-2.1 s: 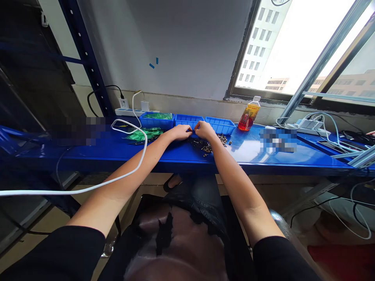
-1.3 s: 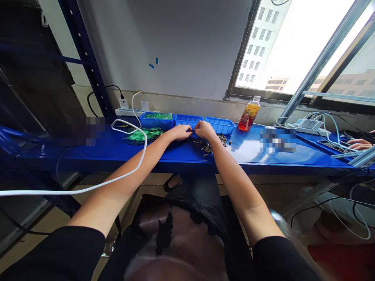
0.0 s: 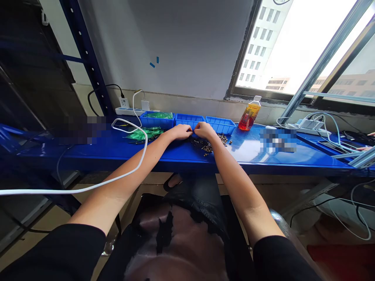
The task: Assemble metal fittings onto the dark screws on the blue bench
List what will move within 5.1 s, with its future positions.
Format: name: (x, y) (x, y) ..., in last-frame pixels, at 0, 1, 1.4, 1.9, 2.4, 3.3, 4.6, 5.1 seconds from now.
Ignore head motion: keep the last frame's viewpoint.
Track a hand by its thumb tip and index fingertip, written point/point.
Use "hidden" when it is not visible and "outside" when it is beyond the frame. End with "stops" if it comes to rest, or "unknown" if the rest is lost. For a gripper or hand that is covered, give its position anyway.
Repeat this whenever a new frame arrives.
dark screw: (192, 130) (190, 130) (190, 130) (190, 127) (190, 125) (204, 119) hidden hidden
small metal fitting: (195, 130) (194, 130) (194, 129) (194, 127) (194, 125) (205, 118) hidden hidden
left hand: (190, 133)/(191, 133) (190, 132)/(190, 133) (189, 132)/(189, 134) (189, 130)/(190, 129) (187, 126)/(188, 129) (187, 242)/(183, 243) unknown
right hand: (196, 133)/(193, 133) (196, 132)/(193, 133) (195, 129)/(193, 134) (195, 128)/(193, 133) (194, 126)/(191, 128) (203, 120)/(203, 122) unknown

